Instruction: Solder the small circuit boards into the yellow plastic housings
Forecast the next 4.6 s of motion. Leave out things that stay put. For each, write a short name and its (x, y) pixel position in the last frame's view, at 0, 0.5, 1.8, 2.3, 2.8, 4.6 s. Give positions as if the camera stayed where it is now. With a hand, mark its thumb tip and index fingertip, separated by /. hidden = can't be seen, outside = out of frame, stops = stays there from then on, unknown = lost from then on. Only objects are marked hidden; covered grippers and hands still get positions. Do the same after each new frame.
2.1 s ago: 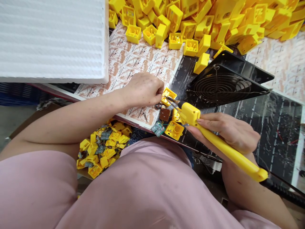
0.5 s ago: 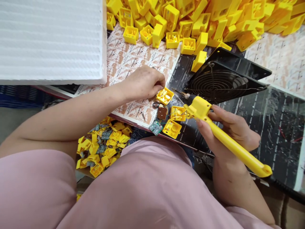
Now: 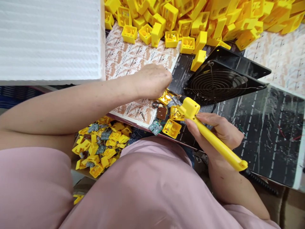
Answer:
yellow soldering gun: (206, 132) (222, 140) hidden hidden hidden (256, 203)
yellow housing pieces with wired circuit board: (169, 113) (169, 113) (176, 122) (83, 112) hidden hidden
left hand: (162, 89)/(165, 89) (162, 90)/(166, 88) (169, 139)/(191, 115) (82, 131)/(86, 101) (101, 145)/(97, 136) (124, 147)/(129, 143)
right hand: (184, 121)/(195, 120) (193, 123)/(204, 123) unknown

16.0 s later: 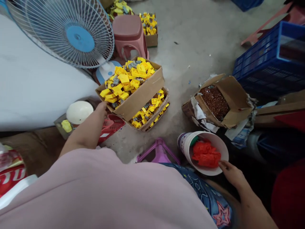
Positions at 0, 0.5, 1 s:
white bucket with orange and green contents: (205, 153) (209, 149) (220, 158)

